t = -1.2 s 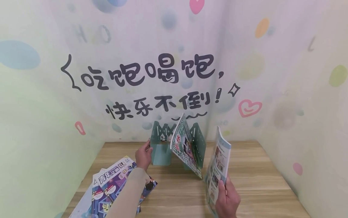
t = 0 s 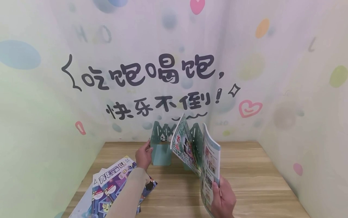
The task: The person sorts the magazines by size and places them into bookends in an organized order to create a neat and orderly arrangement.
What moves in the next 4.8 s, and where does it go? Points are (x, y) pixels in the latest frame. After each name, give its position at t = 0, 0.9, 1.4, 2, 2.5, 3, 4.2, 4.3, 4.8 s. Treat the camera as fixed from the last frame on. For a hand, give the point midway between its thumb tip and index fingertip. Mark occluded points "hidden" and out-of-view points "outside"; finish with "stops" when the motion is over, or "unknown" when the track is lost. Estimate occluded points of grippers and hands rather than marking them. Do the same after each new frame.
green magazine with pale blue back cover: (210, 170) (206, 168) (205, 165) (205, 157) (206, 155) (207, 156) (208, 156) (208, 155) (206, 150)
right hand: (214, 177) (212, 178) (212, 176) (212, 169) (213, 168) (213, 166) (213, 166) stops

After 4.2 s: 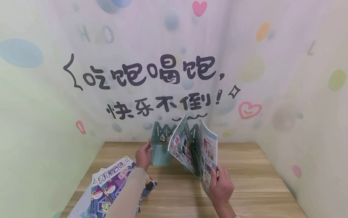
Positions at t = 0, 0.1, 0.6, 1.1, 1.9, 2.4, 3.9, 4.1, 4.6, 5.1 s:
green magazine with pale blue back cover: (209, 156) (209, 156) (206, 150) (204, 145) (199, 143) (197, 143) (187, 141) (187, 141) (185, 142) (185, 143)
right hand: (213, 166) (213, 166) (213, 163) (210, 158) (205, 156) (203, 156) (195, 159) (193, 160) (191, 164) (190, 164)

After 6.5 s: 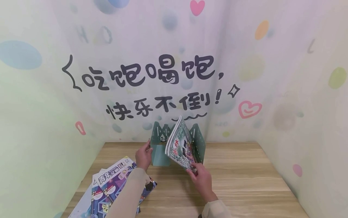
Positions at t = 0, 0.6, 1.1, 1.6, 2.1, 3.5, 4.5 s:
green magazine with pale blue back cover: (182, 145) (183, 146) (183, 146) (185, 144) (188, 142) (187, 141) (185, 141)
green illustrated magazine: (174, 153) (175, 154) (175, 153) (179, 149) (186, 142) (185, 142) (180, 147)
right hand: (188, 167) (189, 167) (189, 168) (193, 166) (196, 165) (193, 162) (188, 162)

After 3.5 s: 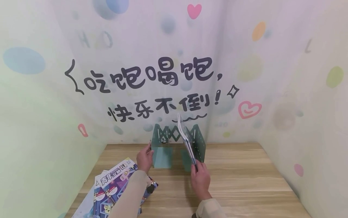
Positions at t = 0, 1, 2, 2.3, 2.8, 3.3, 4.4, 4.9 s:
green illustrated magazine: (185, 142) (180, 147) (180, 149) stops
right hand: (193, 162) (189, 162) (190, 167) (197, 170) (200, 162) (200, 157) (200, 147) (200, 142)

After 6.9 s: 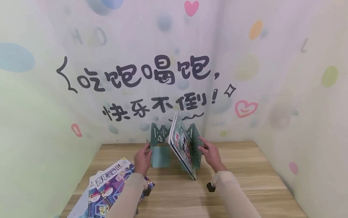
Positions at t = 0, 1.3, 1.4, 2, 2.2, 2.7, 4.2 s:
purple cartoon magazine with white header: (120, 183) (120, 183) (120, 183) (120, 183) (120, 183) (126, 183) (128, 184)
left hand: (150, 146) (132, 156) (129, 158) (123, 164) (122, 168) (122, 172) (113, 178)

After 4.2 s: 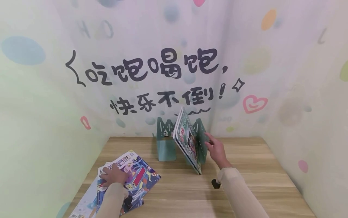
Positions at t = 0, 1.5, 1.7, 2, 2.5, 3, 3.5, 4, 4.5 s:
purple cartoon magazine with white header: (133, 176) (135, 175) (137, 174) (138, 174) (141, 175) (145, 175) (146, 174) (147, 173) (149, 172)
left hand: (120, 170) (118, 169) (119, 168) (120, 167) (125, 168) (128, 165) (130, 163) (133, 162) (136, 161)

